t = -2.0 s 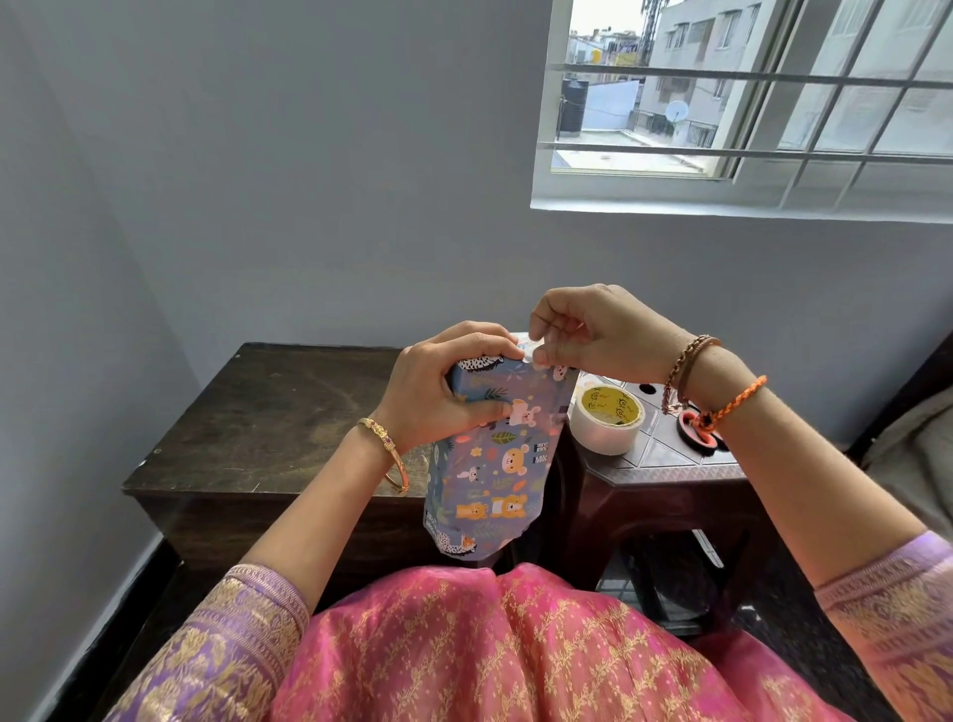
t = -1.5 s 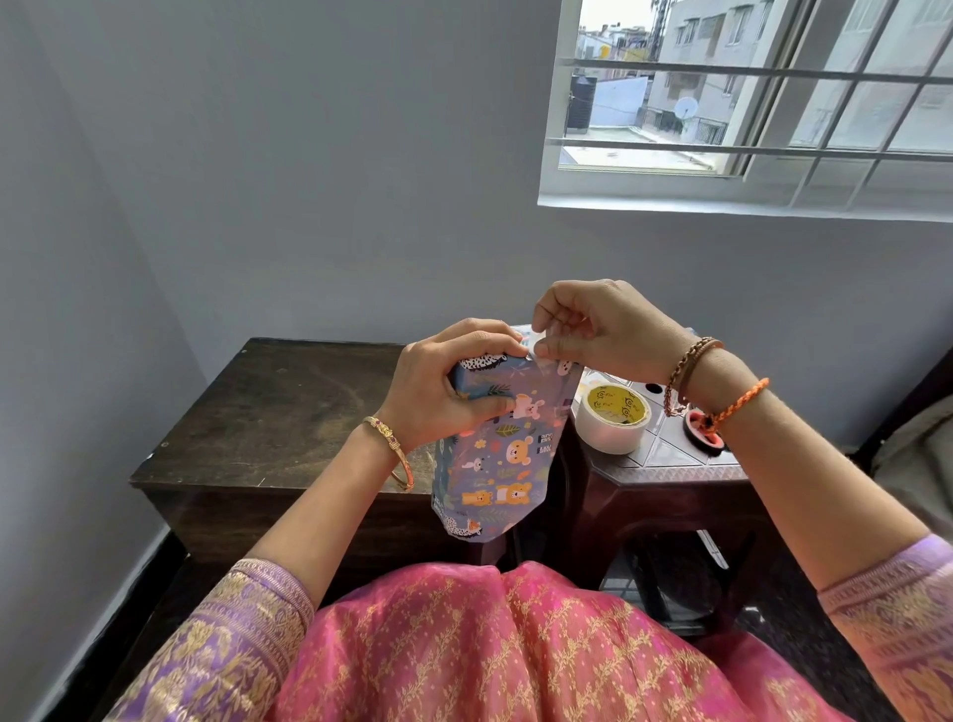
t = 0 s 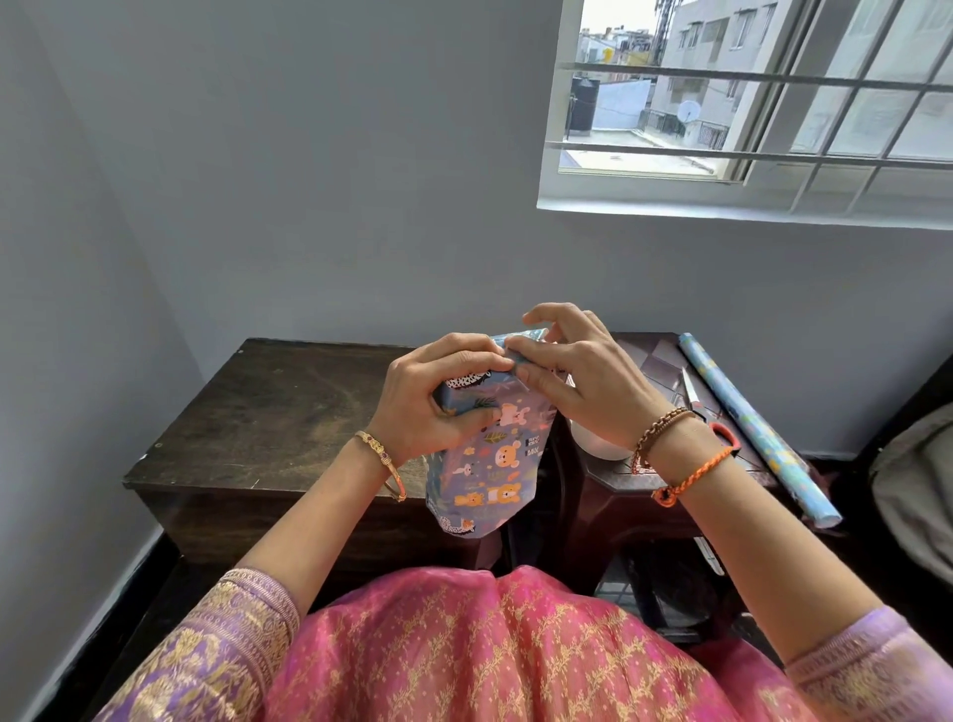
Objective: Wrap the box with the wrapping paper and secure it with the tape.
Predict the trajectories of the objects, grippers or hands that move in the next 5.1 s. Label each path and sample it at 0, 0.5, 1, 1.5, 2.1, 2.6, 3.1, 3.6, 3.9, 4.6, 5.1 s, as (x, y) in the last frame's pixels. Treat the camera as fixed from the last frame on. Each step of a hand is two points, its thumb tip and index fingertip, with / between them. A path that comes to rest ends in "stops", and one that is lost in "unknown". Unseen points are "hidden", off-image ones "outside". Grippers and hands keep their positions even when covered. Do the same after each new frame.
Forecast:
box wrapped in blue cartoon-print paper: (493, 433) (502, 418) (515, 430) (527, 439) (525, 447) (521, 452) (522, 438) (499, 414) (538, 390) (472, 374) (451, 398)
left hand: (506, 406)/(507, 357) (507, 391)/(503, 336) (516, 396)/(508, 336) (526, 410)/(531, 336) (519, 407)/(518, 333) (521, 419)/(515, 355) (525, 419)/(520, 337) (505, 400)/(479, 320) (473, 431)/(441, 326) (445, 447)/(412, 402) (438, 428)/(403, 373)
right hand: (512, 364)/(502, 347) (515, 347)/(533, 307) (519, 381)/(540, 314) (538, 355)/(551, 325) (528, 360)/(532, 329) (511, 393)/(521, 348) (500, 400)/(521, 339) (474, 385)/(494, 324) (450, 419)/(430, 339) (470, 427)/(502, 366) (459, 447)/(477, 390)

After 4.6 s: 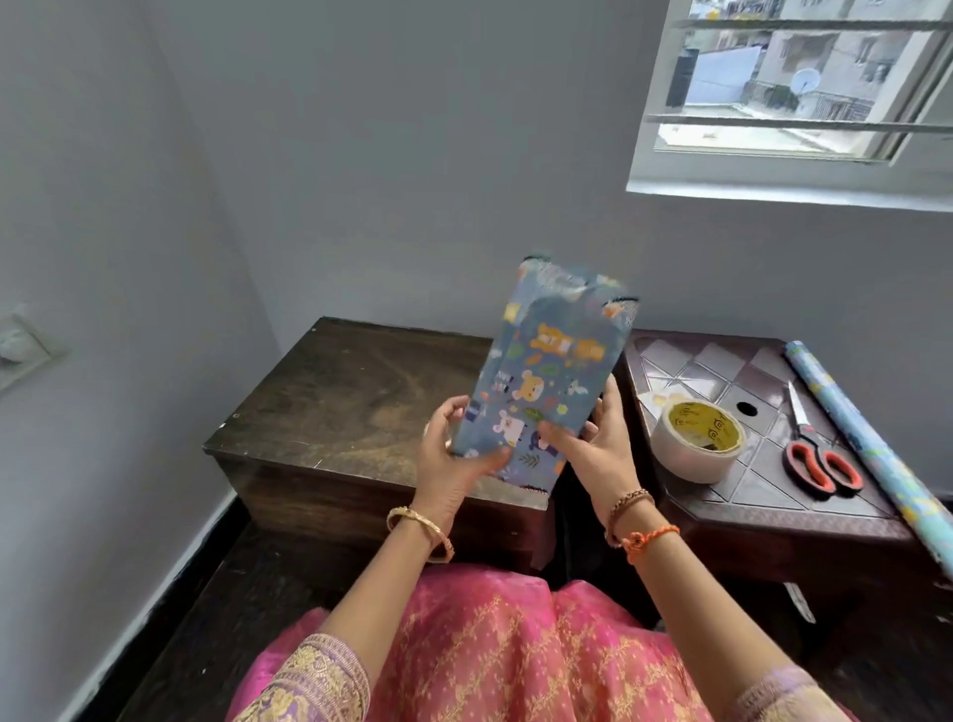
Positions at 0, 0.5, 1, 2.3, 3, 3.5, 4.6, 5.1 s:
box wrapped in blue cartoon-print paper: (543, 375) (518, 398) (512, 401) (511, 409) (511, 411) (516, 399) (505, 412) (505, 408)
left hand: (508, 452)/(477, 400) (502, 430)/(469, 368) (499, 429)/(465, 371) (478, 431)/(494, 399) (481, 430)/(508, 403) (483, 398)/(513, 372) (512, 427)/(513, 391) (513, 425)/(510, 392)
right hand: (537, 433)/(577, 368) (522, 451)/(546, 391) (519, 422)/(563, 367) (537, 445)/(533, 395) (536, 447)/(521, 396) (529, 424)/(526, 381) (511, 422)/(513, 414) (518, 417)/(513, 422)

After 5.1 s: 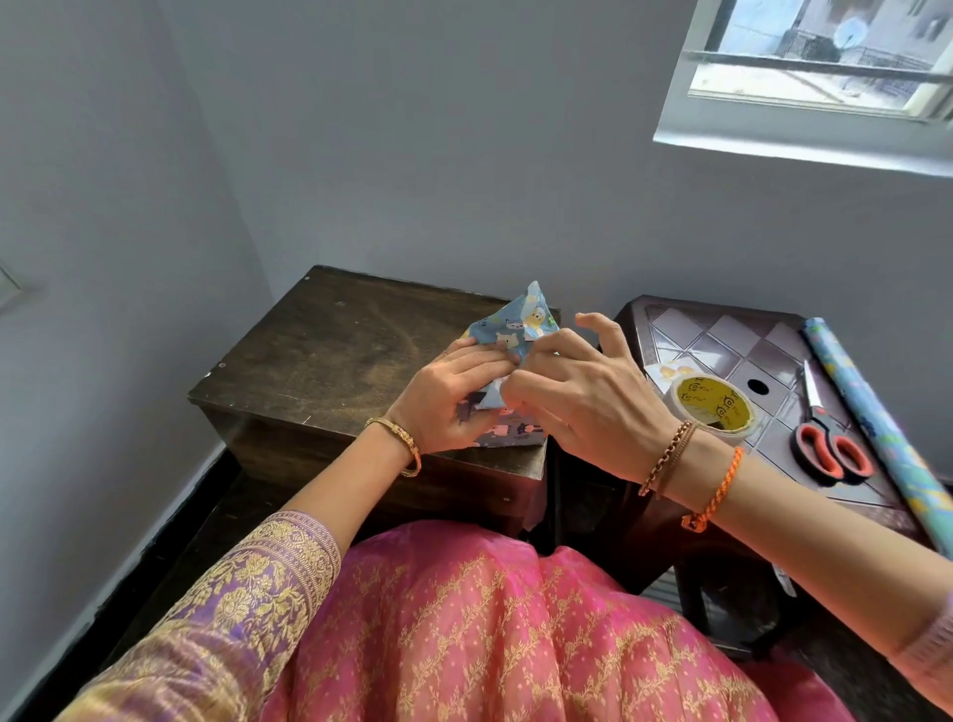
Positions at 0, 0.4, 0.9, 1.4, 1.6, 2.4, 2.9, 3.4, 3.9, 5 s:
left hand: (513, 393)/(512, 358) (505, 383)/(508, 363) (499, 382)/(507, 354) (500, 387)/(517, 365) (494, 375)/(506, 346) (481, 367)/(501, 366) (483, 362)/(504, 360) (503, 386)/(508, 367) (502, 385)/(504, 368) (495, 366)/(478, 348)
right hand: (520, 386)/(514, 391) (538, 343)/(539, 309) (555, 390)/(561, 345) (542, 390)/(540, 346) (540, 388)/(535, 345) (548, 386)/(552, 352) (536, 386)/(539, 371) (536, 398)/(531, 360) (522, 397)/(519, 364) (521, 387)/(523, 366)

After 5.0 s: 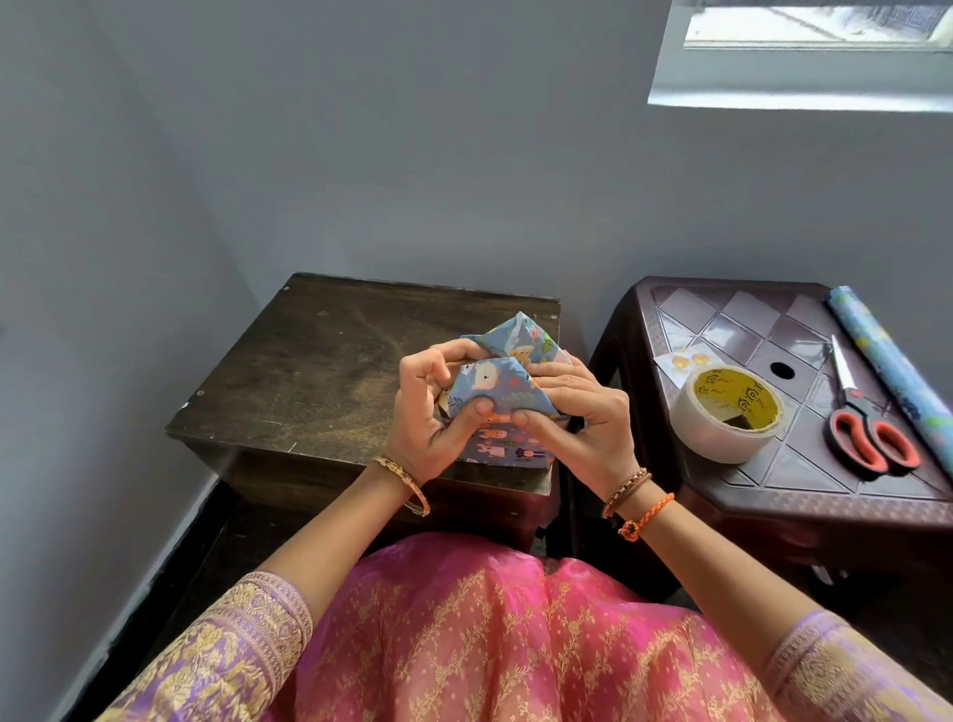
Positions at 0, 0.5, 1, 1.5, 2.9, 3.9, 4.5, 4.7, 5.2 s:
left hand: (483, 387)/(463, 365) (479, 371)/(501, 361) (495, 376)/(501, 365) (516, 391)/(505, 362) (497, 346)/(483, 334) (506, 371)/(478, 354) (506, 362)/(484, 355) (505, 366)/(490, 343) (505, 368)/(491, 345)
right hand: (515, 407)/(517, 379) (523, 396)/(521, 367) (526, 395)/(523, 364) (524, 401)/(521, 362) (519, 355)/(528, 336) (511, 370)/(525, 353) (513, 364)/(528, 357) (512, 367)/(525, 341) (523, 341)/(506, 312)

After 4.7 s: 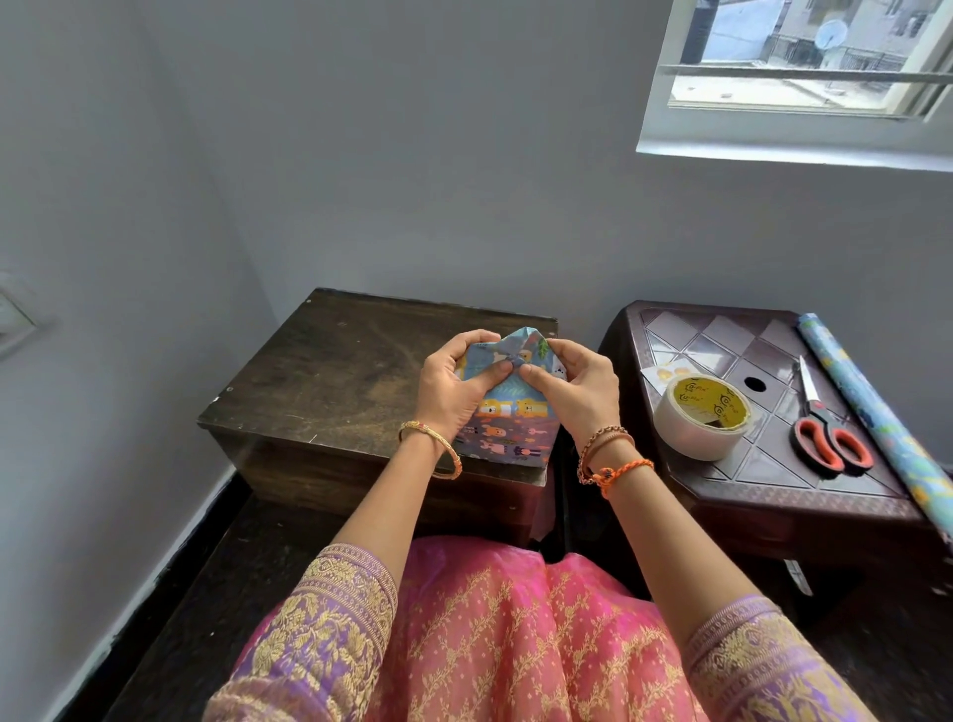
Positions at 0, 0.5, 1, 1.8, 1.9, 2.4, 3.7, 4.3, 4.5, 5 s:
right hand: (516, 364)/(527, 344) (526, 341)/(512, 316) (526, 311)/(518, 316) (506, 321)/(528, 350) (504, 317)/(515, 345) (520, 384)/(529, 370) (531, 331)/(534, 328) (518, 380)/(525, 365) (517, 378)/(524, 358) (520, 374)/(521, 377)

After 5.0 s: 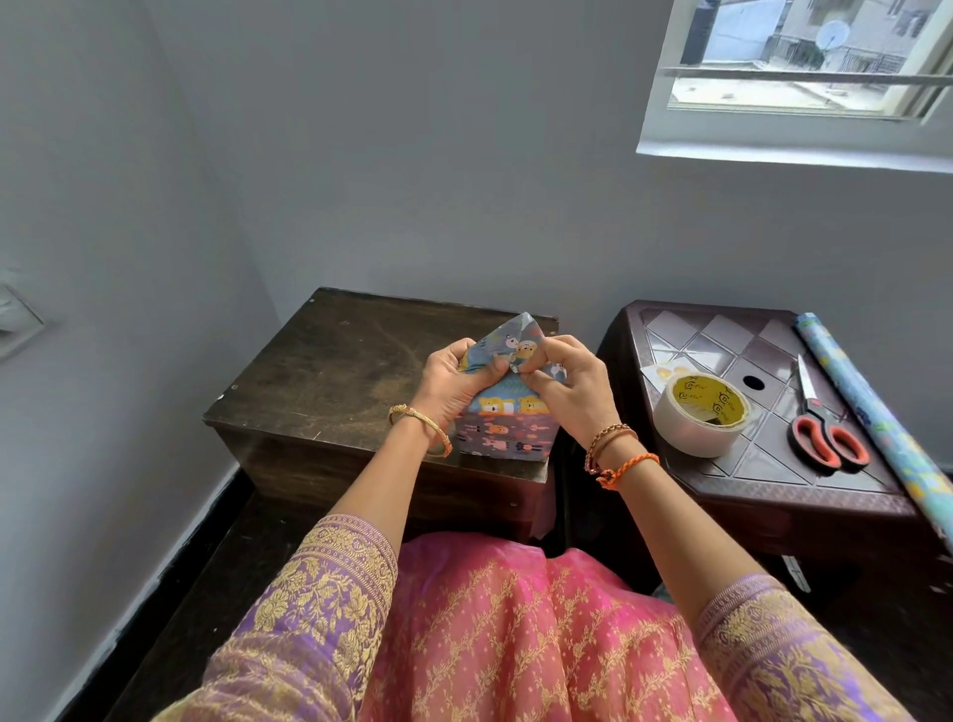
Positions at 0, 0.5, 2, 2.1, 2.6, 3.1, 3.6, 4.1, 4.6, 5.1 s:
right hand: (521, 371)/(522, 374) (532, 346)/(547, 306) (509, 310)/(508, 306) (498, 313)/(506, 300) (492, 286)/(499, 293) (526, 325)/(529, 307) (515, 318)/(515, 312) (512, 334)/(512, 308) (521, 341)/(505, 325) (522, 324)/(517, 323)

